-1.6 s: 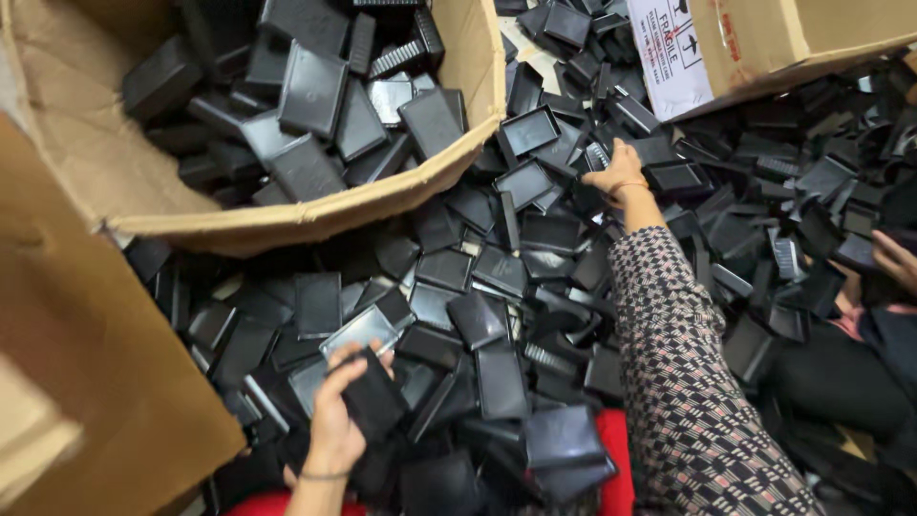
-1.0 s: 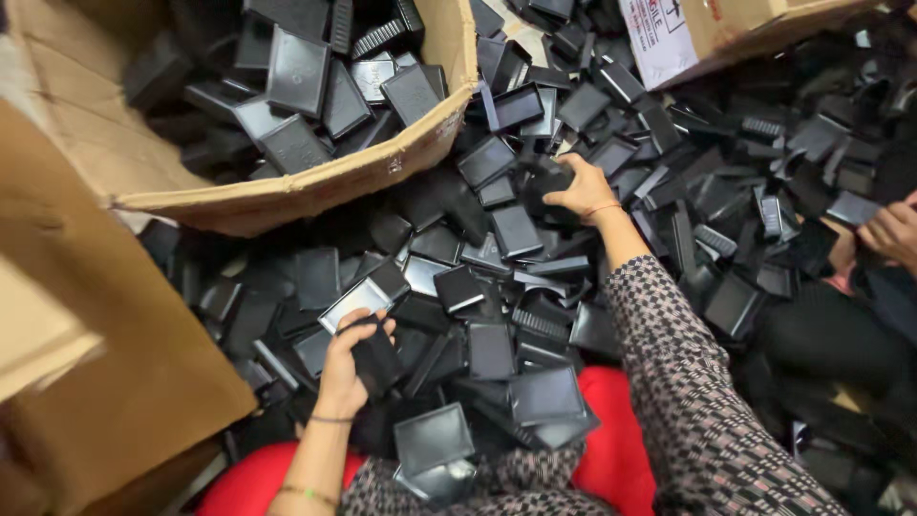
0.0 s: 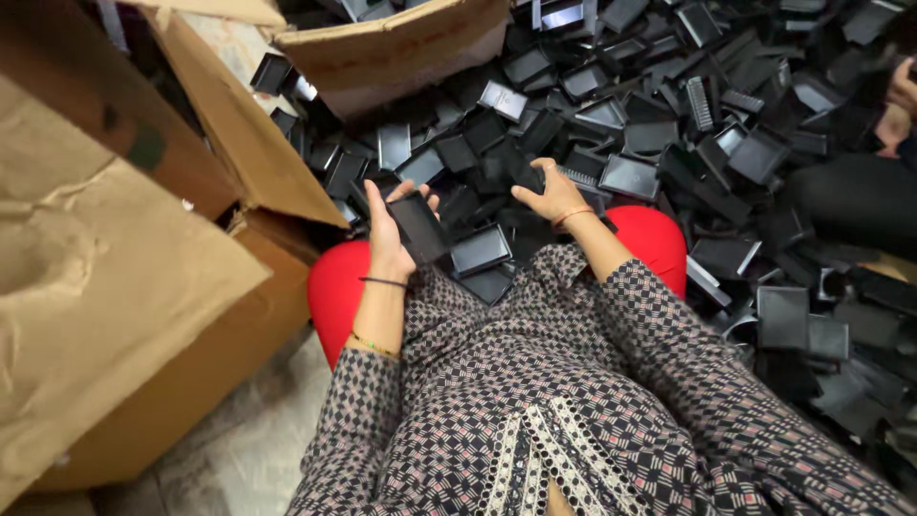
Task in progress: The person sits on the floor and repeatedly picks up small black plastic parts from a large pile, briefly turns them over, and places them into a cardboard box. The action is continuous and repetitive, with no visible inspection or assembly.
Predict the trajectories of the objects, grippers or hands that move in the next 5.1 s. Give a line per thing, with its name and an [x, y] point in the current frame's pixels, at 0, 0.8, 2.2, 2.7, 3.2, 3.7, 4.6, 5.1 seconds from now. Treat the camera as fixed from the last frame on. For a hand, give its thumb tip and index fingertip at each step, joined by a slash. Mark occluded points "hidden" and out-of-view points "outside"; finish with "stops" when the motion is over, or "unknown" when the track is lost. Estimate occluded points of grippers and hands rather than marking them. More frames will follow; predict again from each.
black plastic case half: [418, 226] [488, 270] hidden hidden hidden hidden hidden hidden
black ribbed plastic cover: [521, 172] [502, 239] hidden hidden hidden hidden hidden hidden
black plastic case half: [480, 251] [480, 251] [480, 251] [477, 269] [423, 277] [490, 255] [469, 255] [459, 267]
black ribbed plastic cover: hidden hidden hidden hidden [491, 177] [525, 221] [474, 248] [463, 263]
left hand: [366, 184]/[409, 185] [494, 227]/[501, 223] [332, 215]/[356, 199] [455, 285]/[440, 275] [399, 236]/[409, 237] [465, 237]/[488, 238] [416, 212]/[462, 211] [427, 223]/[429, 254]
right hand: [512, 193]/[532, 162] [517, 274]/[514, 237] unknown

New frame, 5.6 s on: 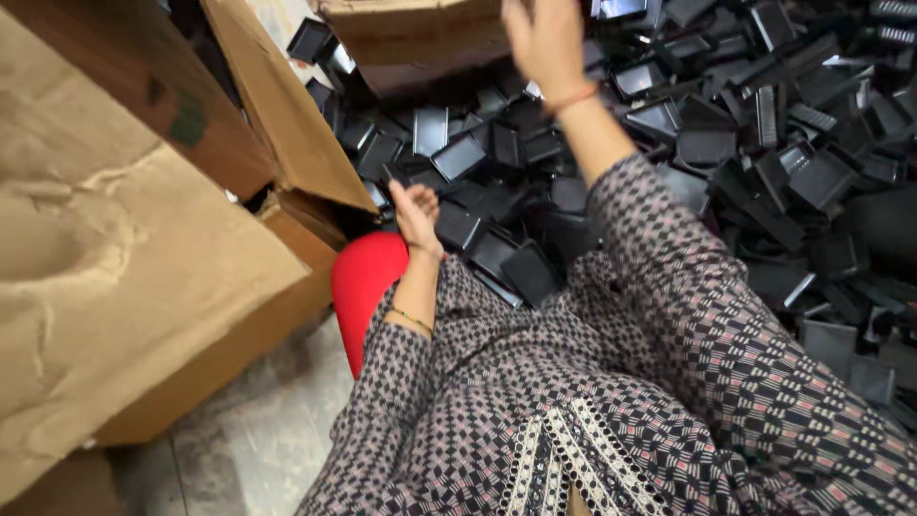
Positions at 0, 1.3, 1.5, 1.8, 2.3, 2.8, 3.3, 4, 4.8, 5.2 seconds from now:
black plastic case half: hidden [482, 239] [482, 231] [477, 228] [479, 222] [480, 262] hidden hidden hidden hidden
black ribbed plastic cover: hidden [508, 191] [494, 194] [478, 219] [481, 218] [482, 257] hidden hidden hidden hidden
black plastic case half: hidden hidden hidden hidden hidden hidden [453, 226] [454, 229] [500, 275] [503, 210]
black ribbed plastic cover: hidden hidden hidden hidden hidden hidden hidden hidden [519, 217] [500, 199]
left hand: [386, 177]/[422, 181] [489, 189]/[498, 191] [480, 179]/[492, 184] [420, 182]/[467, 181] [471, 199]/[468, 171] [469, 232]/[461, 245] [389, 194]/[400, 190] [463, 215]/[438, 205] [485, 212]/[504, 217] [484, 198]/[483, 214]
right hand: outside [522, 162]/[519, 157] [494, 222]/[513, 171] [484, 248]/[487, 208] [500, 239]/[493, 216] [500, 263]/[497, 242] [483, 55]/[489, 34] [471, 251]/[474, 230] [552, 214]/[545, 208] [535, 221]/[535, 200]

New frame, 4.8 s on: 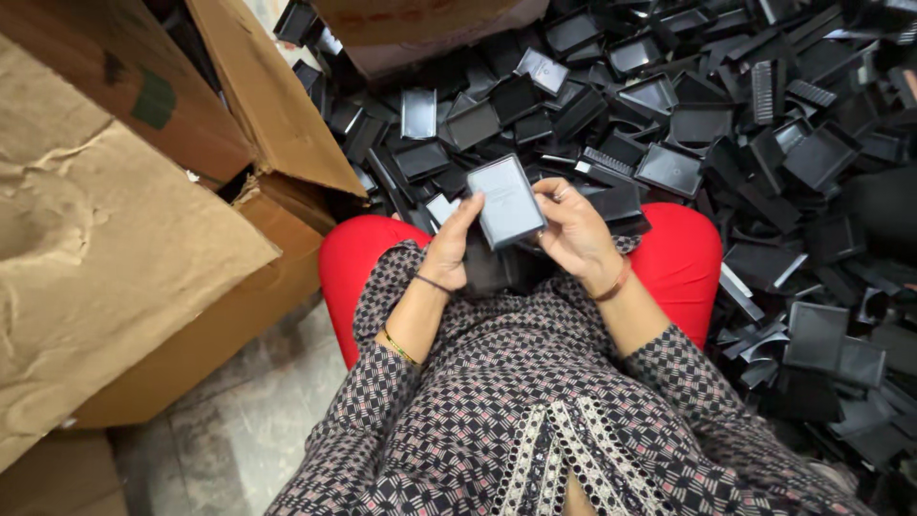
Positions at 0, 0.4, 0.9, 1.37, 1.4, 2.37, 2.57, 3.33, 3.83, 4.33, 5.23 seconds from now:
black plastic case half: [487, 258] [490, 192] [502, 217] [499, 201] [504, 202] hidden hidden hidden hidden hidden hidden
black ribbed plastic cover: [506, 199] [487, 181] [503, 212] [498, 198] [504, 199] hidden hidden hidden hidden hidden hidden
black plastic case half: hidden hidden hidden hidden hidden [514, 271] [507, 272] [442, 216] [515, 180] [490, 198] [487, 148]
black ribbed plastic cover: hidden hidden hidden hidden hidden hidden hidden hidden [525, 173] [497, 194] [486, 142]
left hand: [472, 194]/[492, 199] [471, 180]/[471, 197] [440, 163]/[483, 162] [497, 175]/[489, 147] [503, 176]/[494, 145] [371, 173]/[381, 174] [380, 178]/[393, 181] [421, 173]/[437, 181] [503, 171]/[505, 177] [447, 149]/[491, 164] [402, 158]/[431, 162]
right hand: [539, 196]/[533, 190] [521, 203]/[523, 182] [499, 256]/[515, 207] [529, 215]/[521, 196] [533, 212]/[521, 198] unknown

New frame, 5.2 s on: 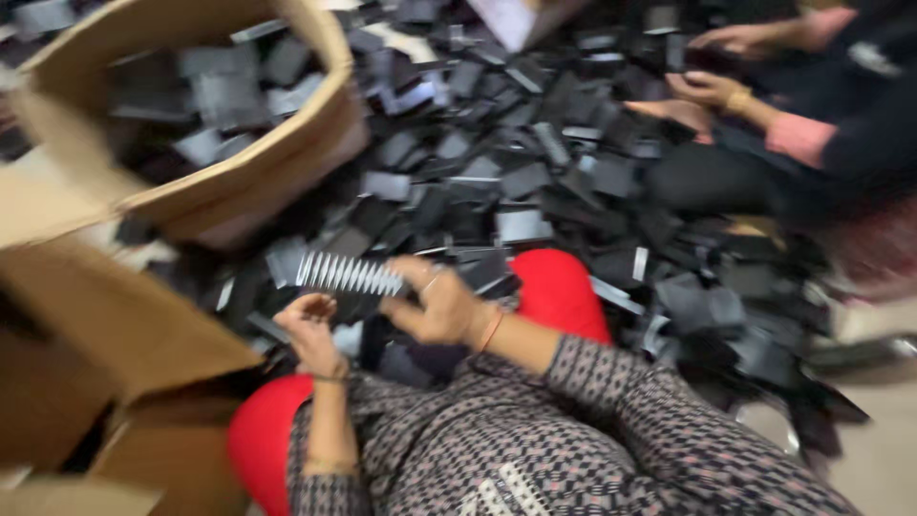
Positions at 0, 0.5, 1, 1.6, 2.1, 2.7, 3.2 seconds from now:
black plastic case half: hidden [438, 346] [404, 321] [350, 341] [345, 321] [365, 324] [397, 328]
black ribbed plastic cover: hidden hidden hidden hidden hidden [471, 202] [416, 260]
left hand: [288, 310]/[319, 300] [275, 316]/[308, 309] [354, 305]/[388, 296] [310, 310]/[327, 307] [312, 299]/[321, 292] [344, 300]/[345, 297] [383, 273]/[409, 283]
right hand: [389, 305]/[386, 268] [376, 266]/[375, 247] [410, 295]/[404, 286] [494, 225]/[504, 206] [486, 187]/[491, 174] [485, 222]/[478, 202] [449, 252]/[434, 235]

